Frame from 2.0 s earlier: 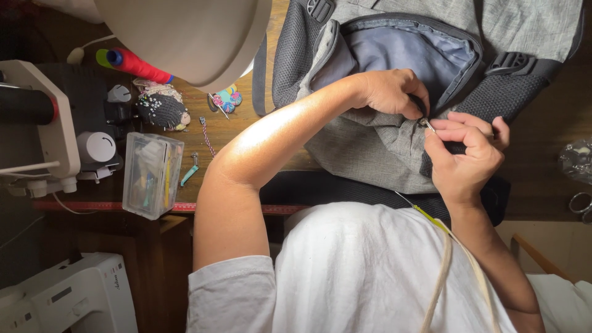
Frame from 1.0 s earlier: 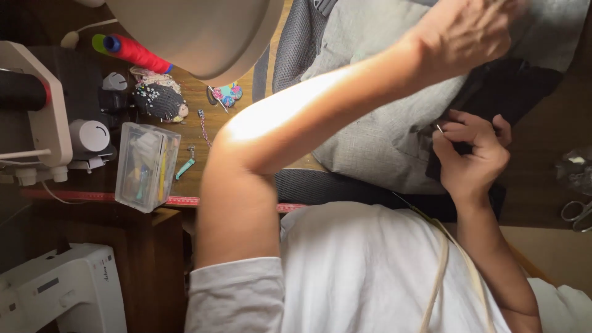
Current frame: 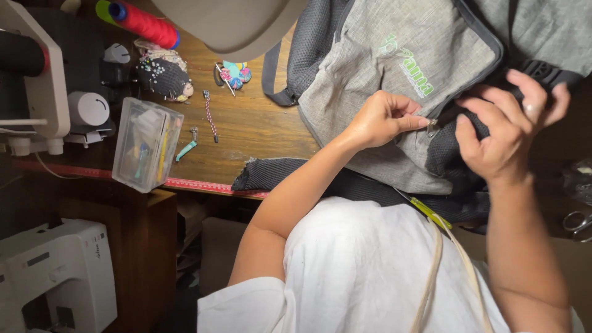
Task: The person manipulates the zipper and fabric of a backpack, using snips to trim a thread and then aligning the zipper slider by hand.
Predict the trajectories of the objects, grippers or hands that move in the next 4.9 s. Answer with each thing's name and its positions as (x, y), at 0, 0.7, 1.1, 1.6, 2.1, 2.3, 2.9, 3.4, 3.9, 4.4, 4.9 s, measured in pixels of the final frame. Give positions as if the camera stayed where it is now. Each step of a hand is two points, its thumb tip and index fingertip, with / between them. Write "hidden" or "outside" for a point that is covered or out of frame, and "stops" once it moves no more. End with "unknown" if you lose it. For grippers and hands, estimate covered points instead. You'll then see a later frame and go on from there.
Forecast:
metal zipper slider: (432, 125) (435, 117) (433, 118) (444, 119) (440, 117) (443, 115) (438, 109) (434, 115) (429, 118) (436, 119) (431, 120)
left hand: (428, 124)/(416, 127) (428, 106)/(414, 126) (428, 103)/(407, 124) (433, 117)/(414, 125) (440, 102)/(417, 120) (436, 100)/(408, 120) (433, 99)/(410, 117) (432, 102)/(412, 121) (429, 102)/(413, 121) (437, 107)/(413, 122) (435, 102)/(410, 120)
right hand: (461, 113)/(466, 103) (422, 123)/(443, 122) (435, 117)/(438, 115) (452, 116)/(454, 119) (454, 112)/(451, 117) (447, 114)/(455, 111) (439, 110)/(448, 104) (436, 113)/(447, 108) (431, 116)/(442, 111) (433, 123)/(452, 114) (440, 112)/(440, 118)

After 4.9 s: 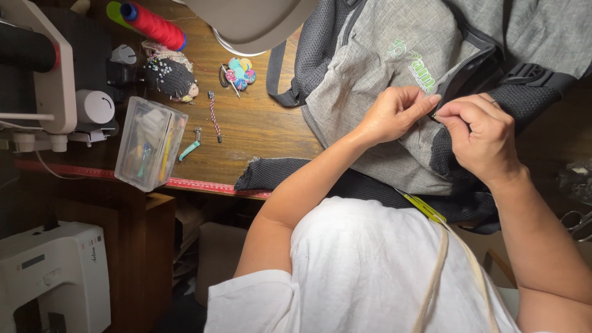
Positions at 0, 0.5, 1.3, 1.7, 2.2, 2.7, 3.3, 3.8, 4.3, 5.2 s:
left hand: (438, 99)/(413, 117) (434, 107)/(412, 121) (433, 107)/(417, 122) (440, 94)/(408, 113) (439, 91)/(410, 112) (438, 124)/(416, 124) (432, 108)/(419, 122) stops
right hand: (442, 109)/(443, 115) (444, 112)/(441, 116) (441, 111)/(444, 111) (441, 105)/(445, 106) (445, 101)/(443, 110) (444, 114)/(444, 114) (452, 112)/(458, 106) (449, 121)/(442, 113) (454, 106)/(460, 103) (444, 122)/(445, 117)

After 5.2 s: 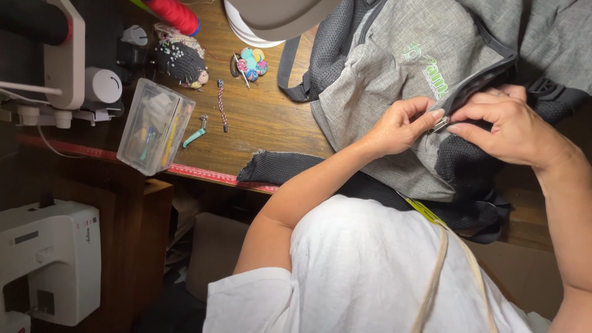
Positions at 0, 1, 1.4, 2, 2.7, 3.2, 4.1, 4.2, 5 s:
right hand: (453, 131)/(454, 125) (463, 119)/(469, 123) (463, 119)/(467, 121) (463, 114)/(467, 117) (458, 117)/(458, 115) (457, 117)/(459, 118) (456, 127)/(459, 122) (455, 129)/(458, 124) (481, 109)/(493, 110)

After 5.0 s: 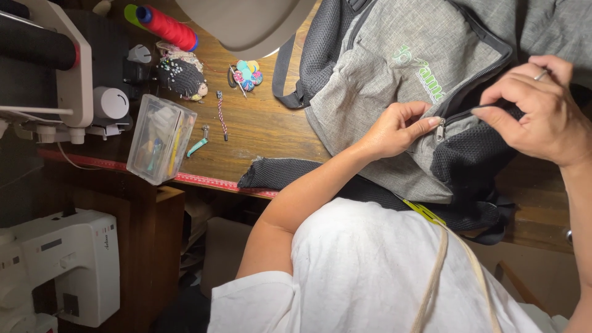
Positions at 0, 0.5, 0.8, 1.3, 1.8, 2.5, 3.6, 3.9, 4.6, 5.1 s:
right hand: (473, 107)/(485, 108) (455, 117)/(459, 112) (450, 121)/(453, 116) (451, 118)/(457, 114) (462, 120)/(469, 115) (458, 120)/(470, 124) (449, 129)/(451, 122) (465, 115)/(472, 111) (471, 107)/(475, 107) (448, 122)/(455, 116)

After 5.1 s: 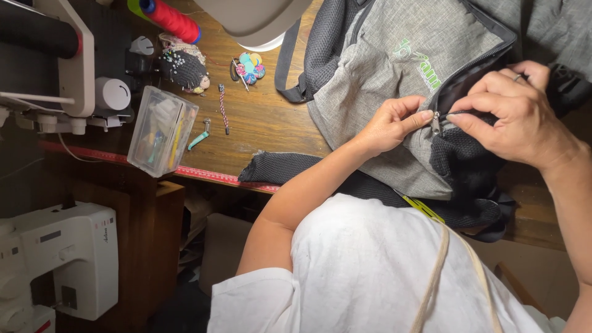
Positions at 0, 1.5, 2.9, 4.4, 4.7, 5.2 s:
left hand: (431, 115)/(433, 121) (433, 111)/(436, 117) (434, 113)/(436, 119) (442, 125)/(444, 121) stops
right hand: (449, 116)/(455, 111) (451, 109)/(459, 109) (447, 111)/(453, 108) (452, 117)/(456, 113) (453, 110)/(461, 99) (452, 115)/(456, 106)

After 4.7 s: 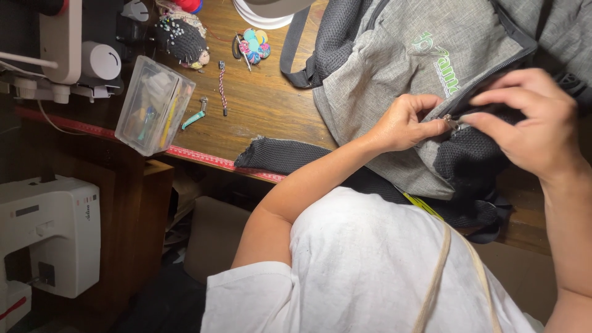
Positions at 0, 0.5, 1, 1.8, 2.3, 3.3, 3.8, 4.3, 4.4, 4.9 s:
metal zipper slider: (451, 121) (451, 122) (455, 119) (454, 118) (453, 118) (461, 111) (456, 114) (456, 116) (456, 117) (450, 121)
left hand: (452, 124)/(449, 125) (451, 126)/(450, 124) (447, 123)/(431, 128) (450, 108)/(430, 126) (454, 101)/(415, 117) (464, 96)/(440, 113) (466, 93)/(426, 105) (448, 129)/(445, 121) (444, 125)/(447, 121) (455, 108)/(427, 116)
right hand: (467, 111)/(477, 101) (465, 116)/(471, 107) (462, 118)/(466, 116) (452, 120)/(446, 119) (467, 120)/(458, 127) (458, 110)/(471, 110) (468, 106)/(464, 113) (468, 108)/(467, 114) (467, 108)/(467, 114) (462, 115)/(458, 120)

